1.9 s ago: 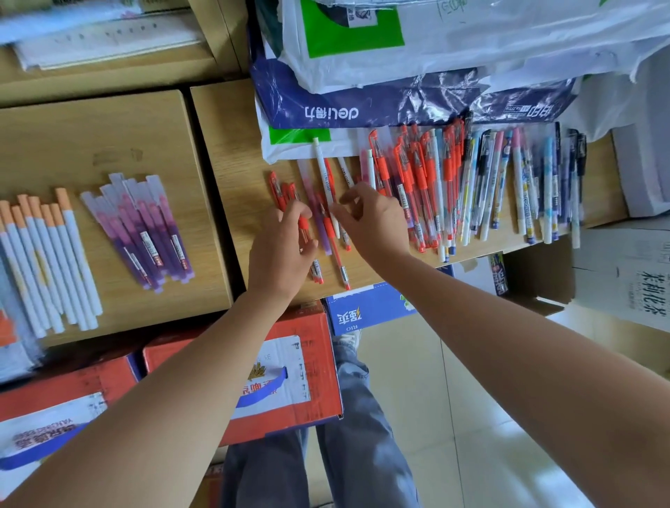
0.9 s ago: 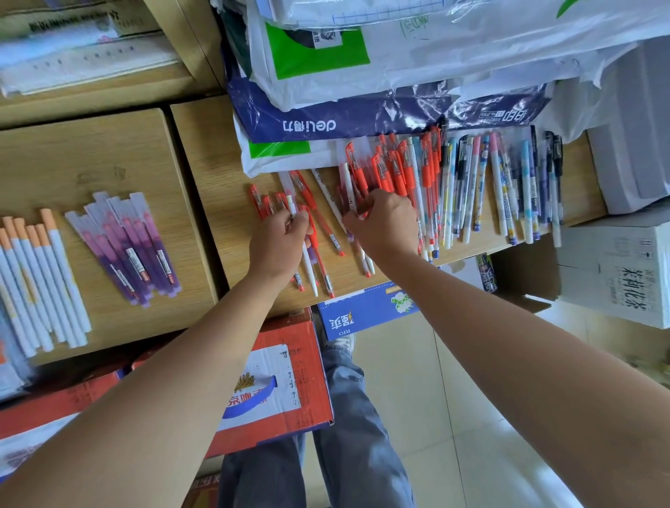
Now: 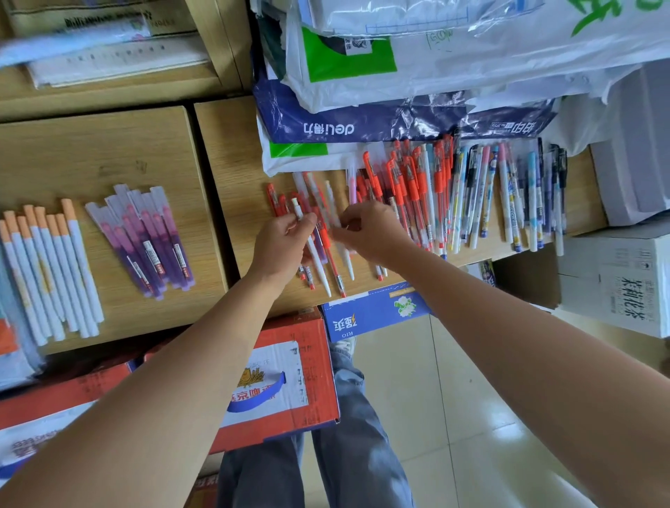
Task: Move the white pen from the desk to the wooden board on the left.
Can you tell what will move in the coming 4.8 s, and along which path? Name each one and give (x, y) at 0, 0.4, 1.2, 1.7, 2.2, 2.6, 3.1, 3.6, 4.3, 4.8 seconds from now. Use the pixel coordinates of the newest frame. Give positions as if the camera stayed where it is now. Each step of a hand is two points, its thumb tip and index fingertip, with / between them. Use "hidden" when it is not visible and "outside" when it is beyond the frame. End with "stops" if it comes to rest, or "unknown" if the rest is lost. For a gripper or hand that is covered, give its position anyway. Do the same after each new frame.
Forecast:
bunch of white pens: (312, 247) (322, 250) (216, 265) (160, 290) (148, 263) (143, 224) (115, 158) (126, 161) stops
pink pen with frosted cap: (308, 209) (308, 209) (226, 232) (169, 232) (176, 230) stops
left hand: (312, 213)/(319, 228) (325, 224)/(331, 238) (186, 242)/(203, 253) (94, 270)/(118, 274) (80, 249)/(97, 257) (69, 215)/(89, 224) (40, 188)/(14, 163) (49, 191)/(25, 154) (40, 183)/(23, 145) (36, 181)/(20, 145)
right hand: (333, 229)/(344, 239) (326, 246)/(340, 261) (253, 247)/(259, 253) (197, 249)/(196, 253) (122, 268)/(134, 269) (129, 245)/(134, 248) (104, 153)/(108, 167) (121, 167)/(108, 140) (129, 159)/(127, 134) (123, 162)/(117, 146)

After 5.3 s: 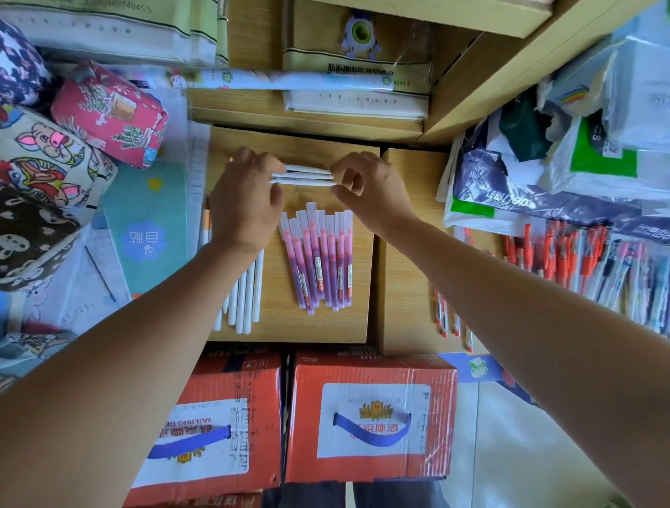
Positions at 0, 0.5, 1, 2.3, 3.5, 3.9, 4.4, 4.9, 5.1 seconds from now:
bunch of white pens: (298, 175) (276, 168) stops
bunch of red gel pens: (450, 317) (450, 317) (450, 317) (450, 317) (450, 317) (527, 287) (484, 286) (462, 269) (450, 273)
red gel pen: hidden hidden (496, 298) (468, 270) (465, 261) hidden hidden hidden hidden
red gel pen: hidden hidden hidden (523, 270) (514, 275) (494, 286) (472, 283) (477, 263) (477, 263)
red gel pen: hidden hidden hidden hidden hidden hidden (522, 269) (522, 269) (512, 304)
left hand: (272, 181)/(279, 166) (452, 274)/(457, 268) (486, 326)/(480, 304) (521, 301)/(505, 299) (488, 302)/(490, 291) (472, 300)/(474, 286) (442, 306)/(444, 282) (464, 309)/(470, 290) (491, 302)/(477, 298)
right hand: (336, 186)/(333, 174) (497, 277)/(493, 275) (580, 308)/(573, 299) (545, 304)/(544, 301) (519, 289)/(529, 289) (485, 290)/(505, 305) (488, 290)/(482, 284) (508, 289)/(516, 284) (505, 292)/(514, 288)

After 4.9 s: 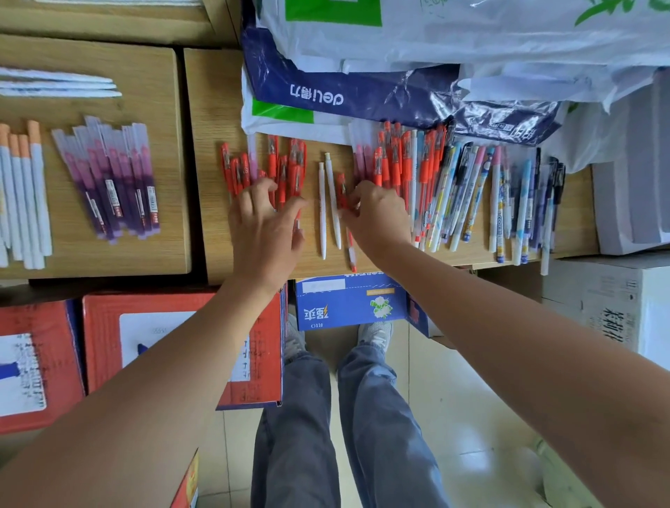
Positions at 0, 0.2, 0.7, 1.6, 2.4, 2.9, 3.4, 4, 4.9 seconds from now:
bunch of white pens: (58, 84) (58, 84) (58, 84) (58, 84) (58, 84) (58, 84) (58, 84) (58, 84) (77, 105)
bunch of white pens: (328, 204) (328, 204) (328, 204) (334, 179) (308, 201) (171, 193) (63, 124) (50, 84) (57, 63)
bunch of red gel pens: (264, 178) (282, 224) stops
left hand: (292, 229)/(296, 207) (321, 219)/(309, 216) (344, 194)/(308, 210) (344, 195)/(335, 212) (315, 197)/(318, 203) (154, 197)/(163, 208) (2, 141)/outside outside (9, 104)/outside
right hand: (344, 205)/(356, 200) (341, 208)/(352, 204) (358, 199)/(357, 198) (408, 184)/(424, 184) (347, 188)/(348, 191) (171, 213)/(187, 207) (48, 150)/(59, 145) (53, 95)/(66, 85) (71, 74)/(69, 32)

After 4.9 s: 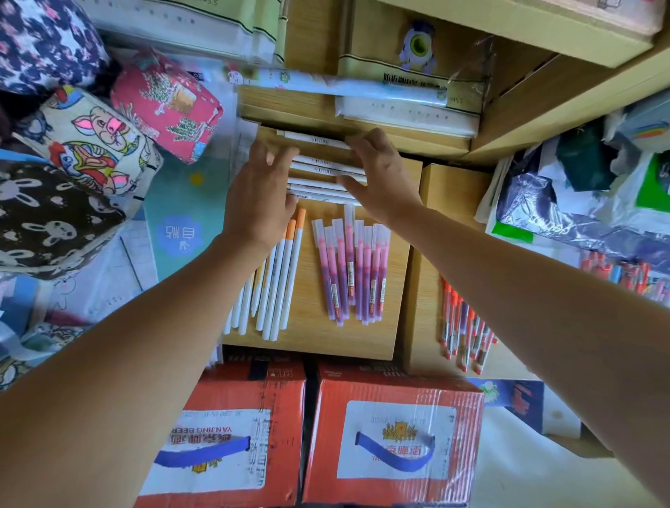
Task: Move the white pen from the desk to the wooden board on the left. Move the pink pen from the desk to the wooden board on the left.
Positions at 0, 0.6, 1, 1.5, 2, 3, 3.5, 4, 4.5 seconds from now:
bunch of white pens: (319, 191) (324, 189) (319, 190) (330, 192) (308, 183) stops
bunch of white pens: (319, 157) (327, 170) (325, 172) (332, 173) (305, 163) stops
bunch of red gel pens: (464, 325) (464, 325) (464, 325) (464, 325) (464, 325) (486, 305) stops
red gel pen: (533, 319) (533, 319) (533, 319) (533, 319) (533, 319) (504, 298) hidden hidden hidden
left hand: (287, 191)/(293, 148) (297, 191)/(296, 148) (291, 193)/(297, 149) (303, 191)/(308, 154) (406, 279)/(408, 279) (467, 331)/(450, 294) (454, 324)/(447, 288) (448, 315)/(444, 286) (448, 314)/(444, 285)
right hand: (342, 173)/(348, 139) (346, 198)/(349, 164) (348, 198)/(350, 164) (377, 194)/(370, 169) (447, 274)/(433, 269) (523, 325)/(520, 305) (491, 291)/(486, 283) (474, 281)/(483, 273) (467, 283)/(482, 278)

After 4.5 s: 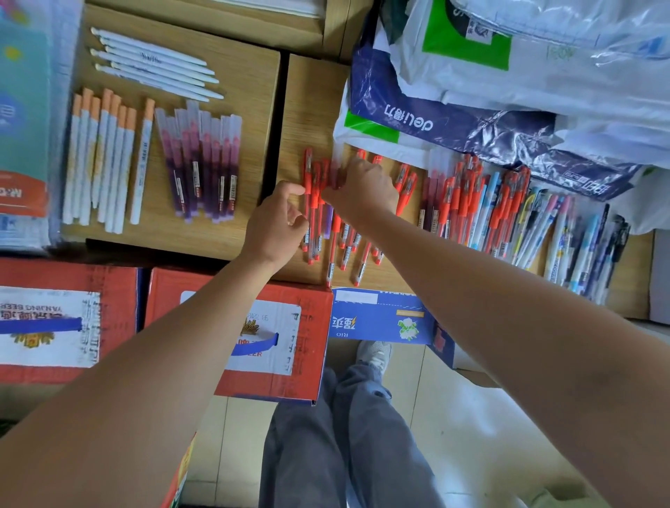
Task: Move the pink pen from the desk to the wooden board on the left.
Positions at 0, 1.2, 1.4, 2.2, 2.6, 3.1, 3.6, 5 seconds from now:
pink pen with frosted cap: (332, 191) (238, 172) stops
bunch of red gel pens: (343, 220) (343, 220) (343, 220) (343, 220) (343, 220) (343, 220) (353, 193) (339, 204)
red gel pen: hidden hidden hidden (439, 223) (439, 223) (430, 222) (364, 216) (369, 224)
left hand: (303, 215)/(302, 187) (199, 194)/(161, 153) (194, 188)/(167, 158) (372, 252)/(386, 230) (409, 230)/(411, 225) (437, 235)/(431, 241) (362, 218)/(351, 218) (440, 233)/(444, 221)
right hand: (327, 185)/(347, 182) (233, 173)/(240, 172) (237, 174)/(242, 170) (457, 223)/(458, 221) (468, 221)/(472, 219) (453, 224)/(478, 220) (461, 223)/(471, 220) (451, 213)/(475, 210)

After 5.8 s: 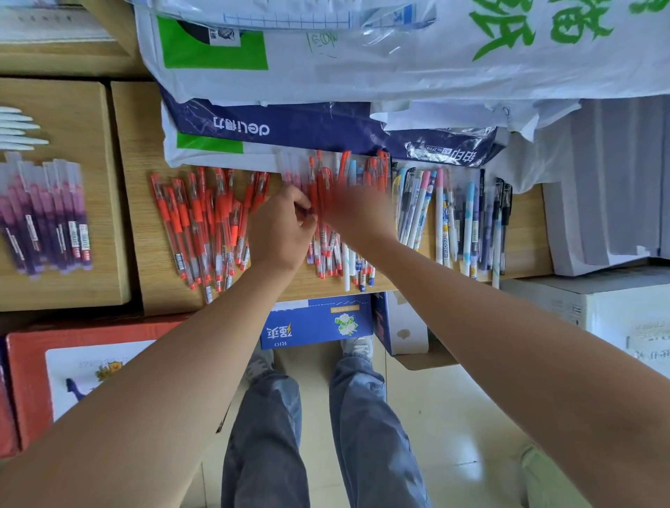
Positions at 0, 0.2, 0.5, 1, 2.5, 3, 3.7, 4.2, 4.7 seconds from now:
bunch of pink pens: (292, 173) (292, 173) (292, 173) (292, 173) (292, 173) (288, 198) (298, 197) (299, 208) (247, 247)
pink pen with frosted cap: hidden hidden hidden hidden (301, 200) (320, 200) (358, 207) (361, 210) (306, 220)
red gel pen: (316, 209) (319, 206) (325, 198) (322, 197) (264, 190) stops
left hand: (311, 212)/(308, 205) (321, 205)/(312, 201) (337, 205)/(312, 209) (332, 202)/(323, 219) (266, 226)/(266, 212) (293, 217)/(267, 215) (313, 225)/(284, 221) (311, 222)/(306, 234) (272, 256)/(275, 267)
right hand: (328, 212)/(342, 220) (346, 208)/(352, 215) (362, 210)/(368, 219) (365, 208)/(369, 216) (286, 220)/(308, 220) (316, 211)/(319, 221) (355, 214)/(358, 223) (358, 216)/(361, 225) (300, 224)/(308, 232)

